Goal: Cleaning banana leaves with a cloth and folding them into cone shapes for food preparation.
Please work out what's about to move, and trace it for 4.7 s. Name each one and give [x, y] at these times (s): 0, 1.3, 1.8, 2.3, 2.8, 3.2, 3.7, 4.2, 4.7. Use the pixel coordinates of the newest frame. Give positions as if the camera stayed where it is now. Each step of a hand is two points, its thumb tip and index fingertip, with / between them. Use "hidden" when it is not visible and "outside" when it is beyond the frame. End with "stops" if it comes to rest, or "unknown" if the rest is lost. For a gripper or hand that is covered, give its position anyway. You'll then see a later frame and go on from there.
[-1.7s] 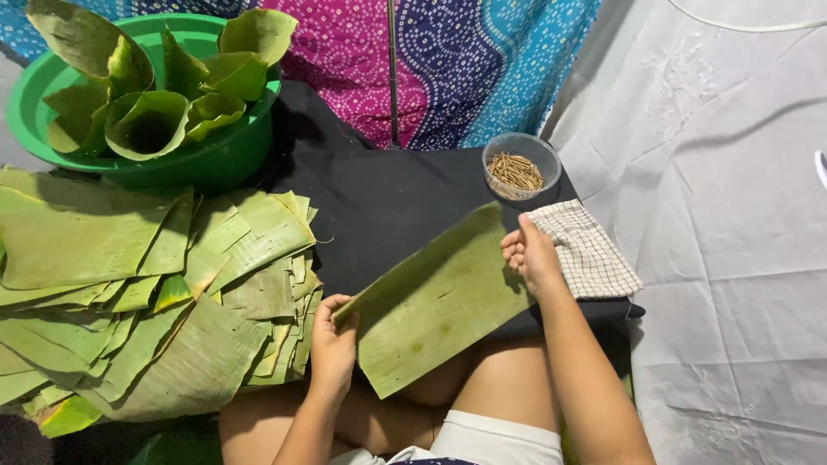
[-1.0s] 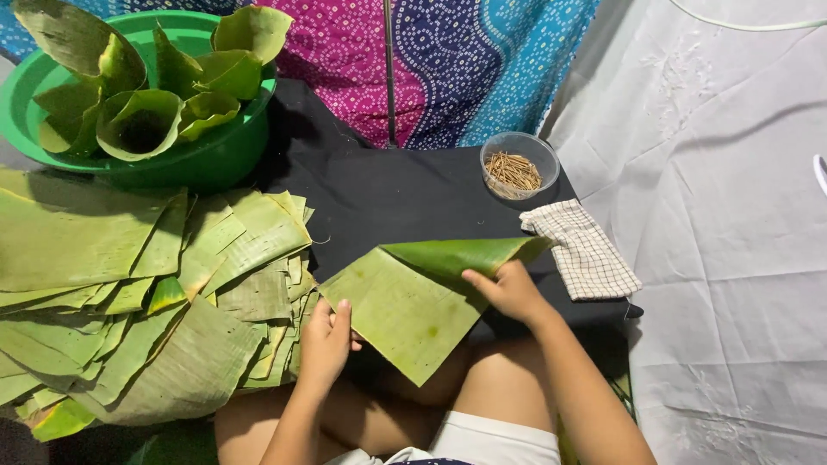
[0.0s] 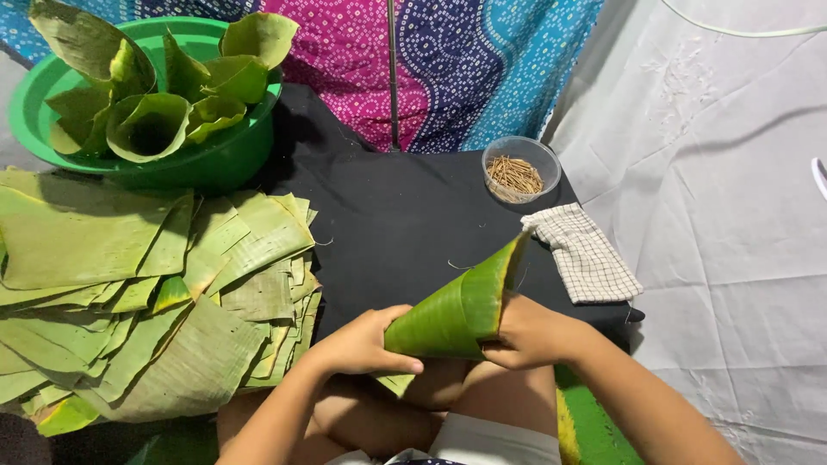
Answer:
glossy green banana leaf piece: [455, 314] [437, 277] [425, 258] [379, 191] [379, 181] stops
left hand: [414, 371]/[424, 322] [388, 308]/[401, 328] [380, 291]/[409, 313] [367, 224]/[400, 233] [366, 217]/[396, 230] [366, 216]/[396, 230] [366, 216]/[395, 229] [369, 218]/[398, 223] [365, 216]/[396, 231]
right hand: [481, 339]/[505, 345] [461, 282]/[447, 288] [470, 257]/[449, 260] [536, 177]/[529, 172] [508, 190]/[514, 188] [512, 191]/[512, 184] [527, 179]/[523, 172] [535, 163]/[533, 165] [529, 173]/[536, 170]

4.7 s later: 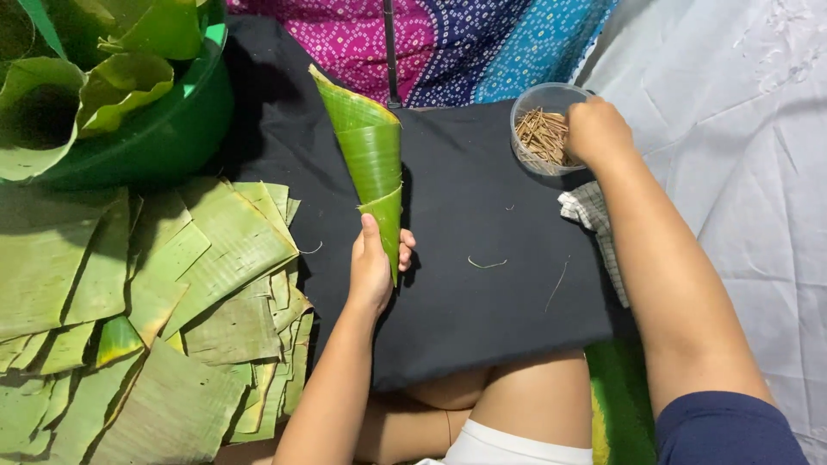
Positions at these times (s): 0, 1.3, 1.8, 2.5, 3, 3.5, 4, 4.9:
left hand: [357, 210]/[398, 225] [383, 216]/[405, 213] [394, 215]/[404, 203] [393, 216]/[397, 201] [395, 226]/[396, 210] [397, 225]/[399, 204] [404, 231]/[403, 207] [381, 233]/[369, 206]
right hand: [567, 134]/[575, 129] [421, 213]/[428, 203] [423, 216]/[429, 211] [422, 218]/[428, 217] [426, 223]/[430, 221] [431, 216]/[434, 213] [428, 215]/[429, 214] [417, 218]/[415, 218]

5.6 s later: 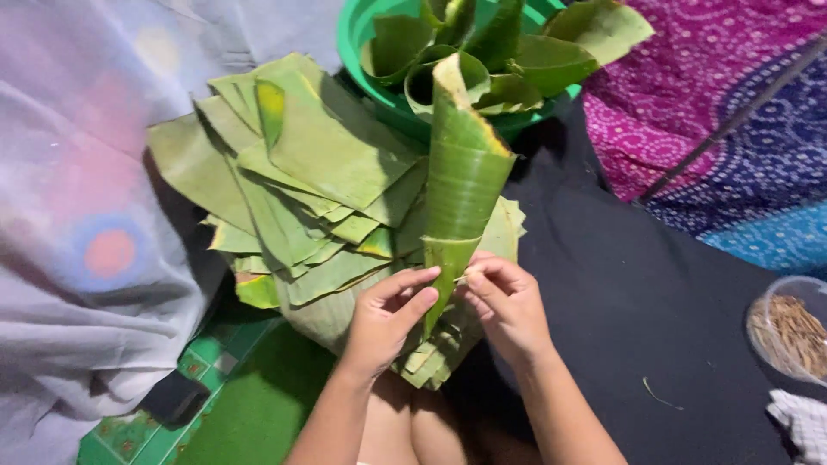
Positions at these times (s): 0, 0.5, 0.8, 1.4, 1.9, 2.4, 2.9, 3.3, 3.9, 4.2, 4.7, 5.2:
glossy green banana leaf piece: [463, 187] [367, 199] [375, 197] [411, 180] [414, 181] [417, 183] [420, 183] [415, 185] [402, 188] [382, 189] [389, 195] [370, 204]
small wooden pin: [460, 278] [390, 275] [390, 270] [419, 254] [421, 254] [426, 254] [424, 255] [423, 253] [409, 258] hidden hidden hidden
left hand: [438, 295]/[439, 272] [371, 300]/[365, 273] [374, 289]/[368, 263] [403, 270]/[398, 245] [409, 267]/[404, 243] [414, 269]/[409, 244] [416, 268]/[411, 244] [414, 269]/[408, 245] [411, 280]/[390, 254] [399, 272]/[371, 245] [372, 279]/[359, 242] [341, 262]/[383, 272]
right hand: [471, 271]/[473, 273] [398, 268]/[398, 271] [396, 262]/[399, 265] [426, 250]/[426, 252] [428, 249]/[429, 252] [436, 249]/[438, 252] [432, 252]/[434, 254] [429, 252]/[431, 252] [417, 254]/[418, 253] [411, 252]/[418, 234] [397, 248]/[428, 169] [397, 241]/[407, 166]

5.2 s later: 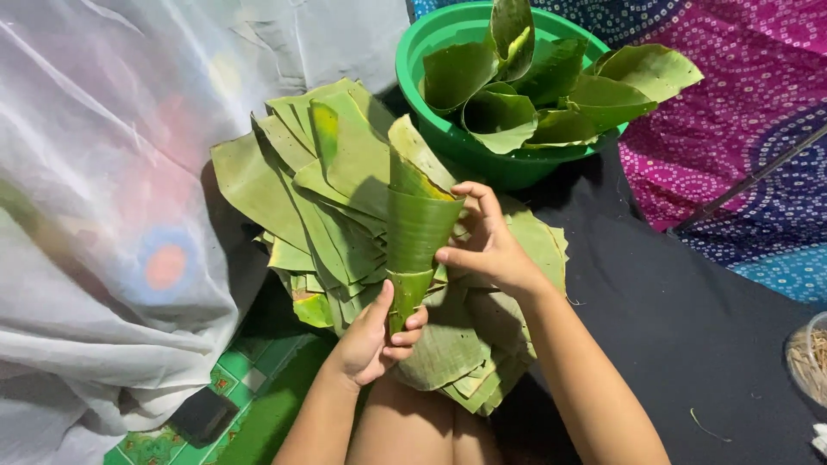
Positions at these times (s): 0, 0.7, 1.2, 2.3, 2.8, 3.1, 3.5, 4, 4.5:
glossy green banana leaf piece: [417, 226] [438, 207] [448, 233] [396, 231] [368, 232] [368, 211] [368, 222] [371, 225] [375, 223]
left hand: [386, 281]/[425, 292] [335, 265]/[353, 267] [328, 218]/[336, 195] [315, 239]/[315, 223] [306, 234]/[285, 215] [298, 237]/[295, 213] [296, 252]/[287, 231] [298, 256]/[290, 238] [293, 256]/[292, 240]
right hand: [444, 262]/[456, 190] [452, 247]/[456, 212] [503, 263]/[504, 226] [461, 266]/[463, 254] [422, 247]/[417, 222] [399, 236]/[399, 227] [390, 243]/[392, 233] [398, 244]/[396, 234] [403, 242]/[397, 229]

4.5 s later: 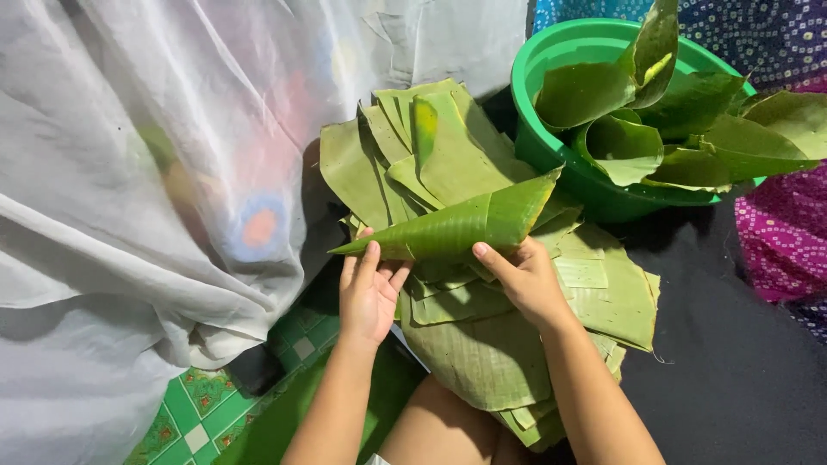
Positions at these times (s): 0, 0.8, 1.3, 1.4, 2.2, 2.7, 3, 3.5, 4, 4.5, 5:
glossy green banana leaf piece: [455, 229] [462, 227] [458, 230] [459, 230] [591, 301] [688, 360] [692, 362] [732, 392] [706, 404] [699, 400] [720, 428]
left hand: [371, 243]/[371, 227] [370, 243]/[363, 223] [369, 245]/[363, 226] [367, 246]/[356, 226] [490, 245]/[466, 214] [657, 313]/[605, 249] [680, 346]/[606, 277] [649, 397]/[675, 331] [675, 356]/[631, 326] [666, 338]/[659, 340] [659, 340]/[671, 352]
right hand: [478, 254]/[474, 239] [492, 254]/[501, 221] [489, 257]/[498, 224] [495, 262]/[503, 229] [706, 394]/[674, 324] [707, 421]/[723, 382] [702, 426]/[720, 383] outside/[738, 430] outside outside/[706, 450] outside/[737, 428]

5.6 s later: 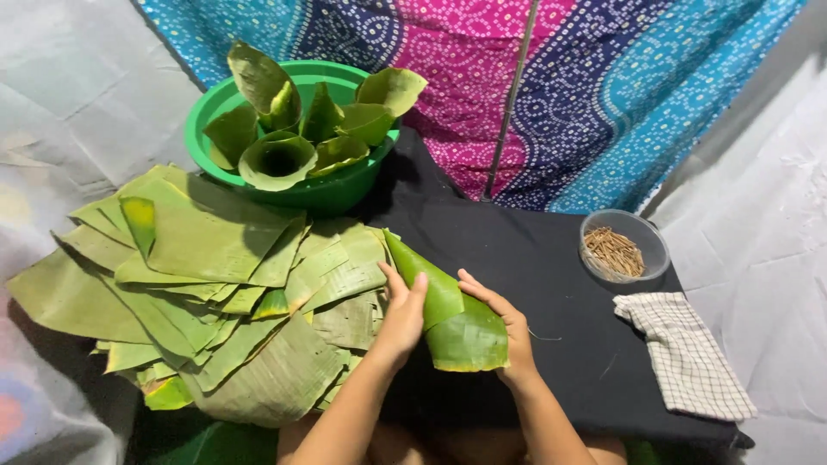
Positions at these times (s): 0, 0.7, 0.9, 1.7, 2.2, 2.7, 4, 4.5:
glossy green banana leaf piece: [446, 307] [375, 94] [352, 86] [316, 107] stops
bunch of flat pale banana leaf sheets: [274, 372] [274, 372] [274, 372] [274, 372] [274, 372] [245, 317] [259, 263] [273, 276]
left hand: [419, 275]/[380, 265] [307, 137]/[302, 117] [298, 148]/[299, 115] [273, 176]/[279, 156] [263, 430]/[279, 334] [224, 333]/[235, 318] [248, 282]/[245, 268] [269, 297]/[283, 282]
right hand: [469, 322]/[459, 288] [413, 94]/[399, 74] [380, 99]/[369, 85] [353, 148]/[352, 129] [372, 322]/[362, 314] [339, 301]/[352, 298] [360, 322]/[338, 311] [343, 270]/[321, 256]

